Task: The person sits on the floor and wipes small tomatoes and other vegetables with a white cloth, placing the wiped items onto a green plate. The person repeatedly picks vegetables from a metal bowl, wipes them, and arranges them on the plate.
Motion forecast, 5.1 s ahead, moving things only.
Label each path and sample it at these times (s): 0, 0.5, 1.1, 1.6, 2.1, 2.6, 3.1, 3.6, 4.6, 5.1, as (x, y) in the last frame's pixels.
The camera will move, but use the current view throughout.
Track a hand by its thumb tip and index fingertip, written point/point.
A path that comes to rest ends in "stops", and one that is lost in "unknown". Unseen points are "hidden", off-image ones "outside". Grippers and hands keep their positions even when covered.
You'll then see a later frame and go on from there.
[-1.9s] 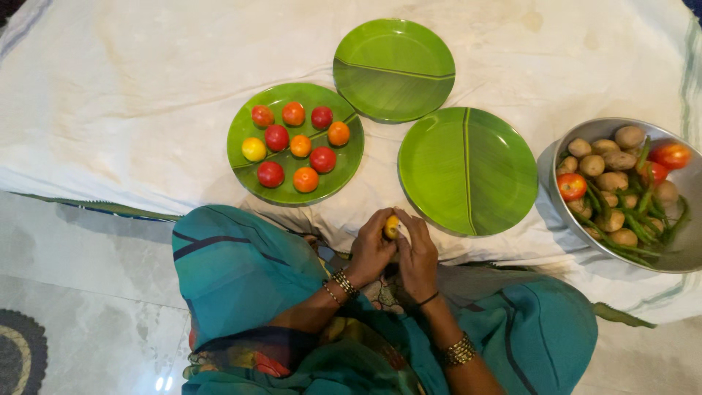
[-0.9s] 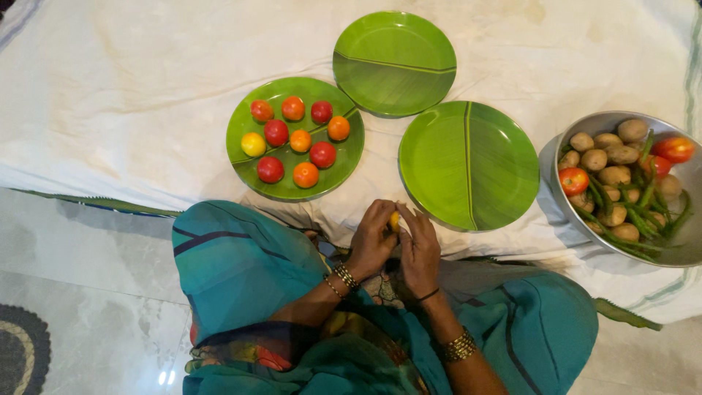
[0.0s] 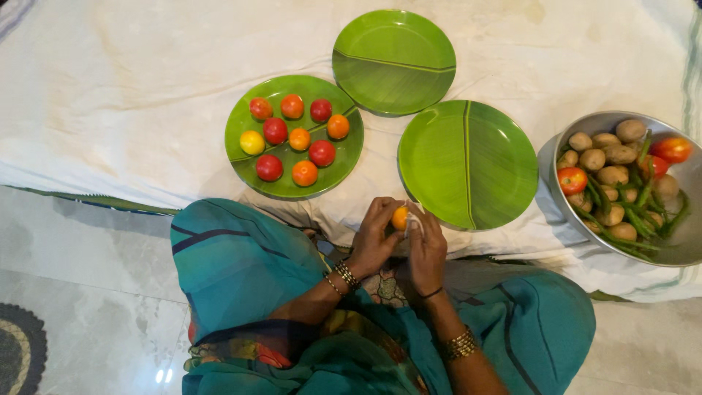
orange tomato: (400, 217) (399, 221) (396, 219) (399, 220) (400, 221) (401, 220) (406, 220) (410, 232) (287, 144) (294, 143)
left hand: (404, 232)/(404, 204) (406, 236)/(404, 208) (398, 235)/(404, 206) (398, 236)/(408, 203) (403, 236)/(405, 209) (408, 233)/(407, 207) (408, 233)/(408, 204) (418, 247)/(416, 218) (289, 150)/(284, 134) (297, 149)/(293, 134)
right hand: (416, 220)/(410, 203) (414, 219)/(405, 203) (407, 223)/(402, 203) (414, 218)/(407, 196) (412, 219)/(410, 200) (417, 219)/(411, 200) (428, 220)/(415, 197) (433, 216)/(412, 204) (427, 214)/(405, 214) (427, 213)/(406, 214)

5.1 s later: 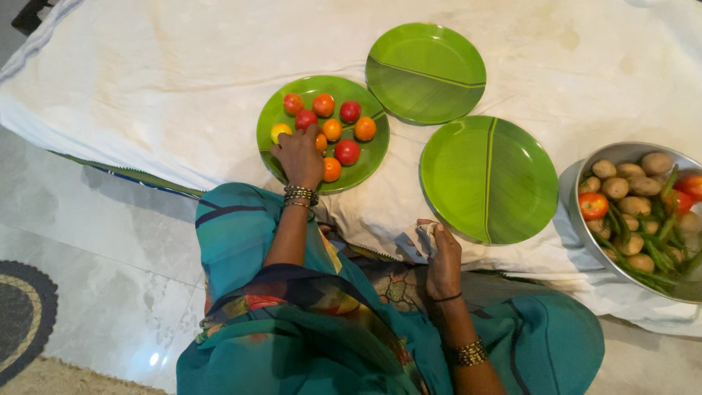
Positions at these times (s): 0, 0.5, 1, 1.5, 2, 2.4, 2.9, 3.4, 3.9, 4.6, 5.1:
orange tomato: (318, 142) (315, 144) (314, 161) stops
small white cloth: (421, 239) (426, 236) (417, 240) (362, 265) (379, 288) (391, 288) (617, 253) (660, 244) (597, 230) (640, 253) (588, 253)
red-orange tomato: (592, 206) (592, 206) (592, 206) (592, 206) (592, 206) (592, 206) (592, 206) (592, 206) (585, 221) (623, 235) (568, 234)
left hand: (319, 149)/(318, 133) (315, 154)/(309, 123) (475, 366)/(517, 349) outside outside outside (448, 381)/outside (376, 213)/(387, 222) (392, 215)/(403, 223) (396, 213)/(404, 221) (435, 234)/(437, 228)
right hand: (441, 225)/(419, 223) (444, 224)/(424, 222) (425, 231)/(415, 233) (359, 265)/(368, 262) (388, 303)/(381, 290) (389, 289)/(395, 283) (601, 246)/(611, 249) (651, 247)/(668, 227) (579, 236)/(596, 209) (597, 242)/(640, 232) (561, 241)/(581, 221)

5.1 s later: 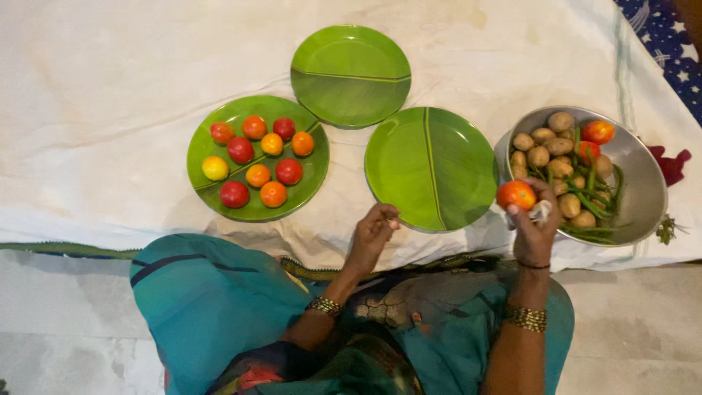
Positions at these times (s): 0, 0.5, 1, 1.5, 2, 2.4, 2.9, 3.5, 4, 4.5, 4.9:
small white cloth: (535, 212) (435, 224) (399, 237) (396, 238) (417, 232) (439, 229) (446, 226) (438, 230) (428, 229) (409, 232) (438, 231)
red-orange tomato: (516, 197) (401, 226) (385, 220) (394, 224) (402, 227) (408, 230) (418, 233) (419, 239) (413, 238) stops
left hand: (398, 222)/(400, 215) (414, 232)/(410, 212) (393, 216)/(406, 210) (389, 220)/(399, 211) (398, 224)/(409, 218) (416, 241)/(417, 220) (425, 254)/(415, 215) (424, 261)/(425, 222) (420, 257)/(422, 221) (418, 248)/(417, 223) (420, 256)/(419, 220)
right hand: (511, 205)/(525, 184) (430, 210)/(423, 229) (388, 220)/(394, 208) (385, 218)/(382, 212) (408, 215)/(397, 213) (435, 208)/(414, 207) (449, 207)/(426, 201) (436, 209)/(418, 207) (424, 212)/(418, 205) (401, 224)/(400, 212) (436, 212)/(428, 206)

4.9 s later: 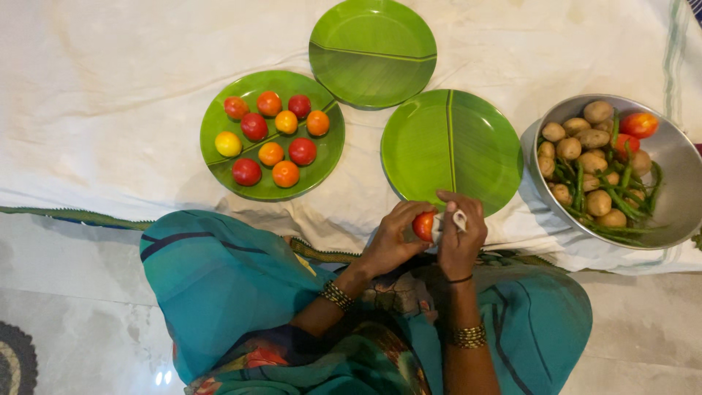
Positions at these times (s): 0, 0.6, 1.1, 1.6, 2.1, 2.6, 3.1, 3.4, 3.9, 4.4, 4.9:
small white cloth: (451, 222) (456, 221) (460, 221) (434, 217) (424, 224) (468, 222) (467, 217) (429, 234) (469, 219) (431, 227) (445, 234)
red-orange tomato: (426, 226) (428, 228) (433, 239) (432, 236) (431, 233) (431, 230) (433, 233) (433, 234) (433, 234) (429, 234) (426, 233)
left hand: (430, 246)/(431, 209) (432, 249)/(433, 212) (438, 262)/(443, 223) (430, 248)/(436, 215) (434, 244)/(436, 220) (435, 252)/(436, 214) (438, 256)/(439, 217) (432, 241)/(433, 223) (438, 257)/(440, 218) (432, 251)/(435, 225) (433, 254)/(433, 221)
right hand: (450, 201)/(441, 194) (457, 198)/(447, 198) (458, 200)/(441, 204) (425, 202)/(421, 203) (421, 206)/(419, 205) (460, 201)/(446, 201) (458, 200)/(438, 202) (419, 213)/(415, 208) (456, 199)/(441, 199) (421, 213)/(420, 206) (434, 218)/(432, 206)

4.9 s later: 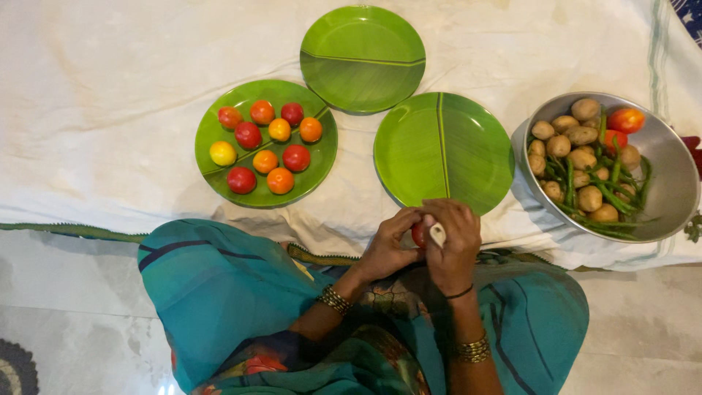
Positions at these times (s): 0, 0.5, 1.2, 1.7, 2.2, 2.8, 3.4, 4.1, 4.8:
small white cloth: (438, 234) (462, 219) (450, 225) (409, 243) (466, 227) (461, 227) (450, 234) (468, 228) (467, 223)
right hand: (426, 219)/(424, 207) (447, 204)/(429, 205) (437, 208)/(422, 206) (400, 227)/(399, 219) (466, 205)/(439, 206) (447, 208)/(428, 208) (435, 214)/(417, 212) (456, 208)/(431, 206) (456, 207)/(432, 204)

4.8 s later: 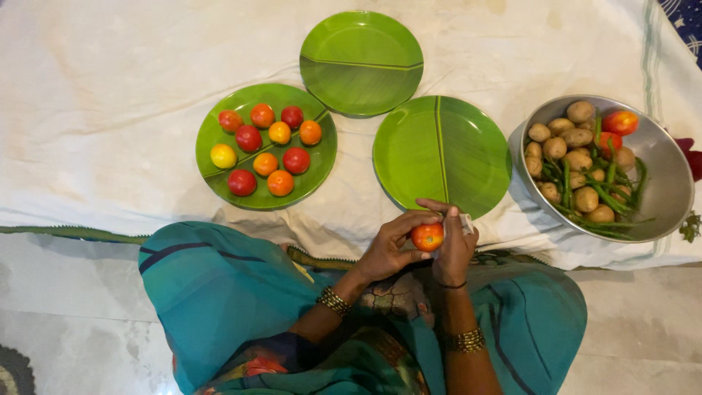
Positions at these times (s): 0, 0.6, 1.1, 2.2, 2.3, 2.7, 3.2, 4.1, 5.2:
small white cloth: (466, 224) (463, 224) (448, 229) (427, 239) (423, 235) (462, 235) (465, 223) (436, 232) (460, 227)
left hand: (430, 259)/(436, 219) (432, 259)/(437, 220) (429, 258)/(433, 219) (426, 248)/(429, 226) (424, 244)/(426, 227) (425, 246)/(423, 216) (422, 243)/(433, 222) (428, 249)/(430, 213) (430, 248)/(433, 218)
right hand: (455, 207)/(431, 205) (451, 206)/(430, 206) (436, 211)/(423, 207) (415, 221)/(408, 213) (410, 219)/(404, 212) (444, 216)/(427, 208) (453, 206)/(431, 203) (425, 215)/(414, 211) (447, 209)/(430, 205)

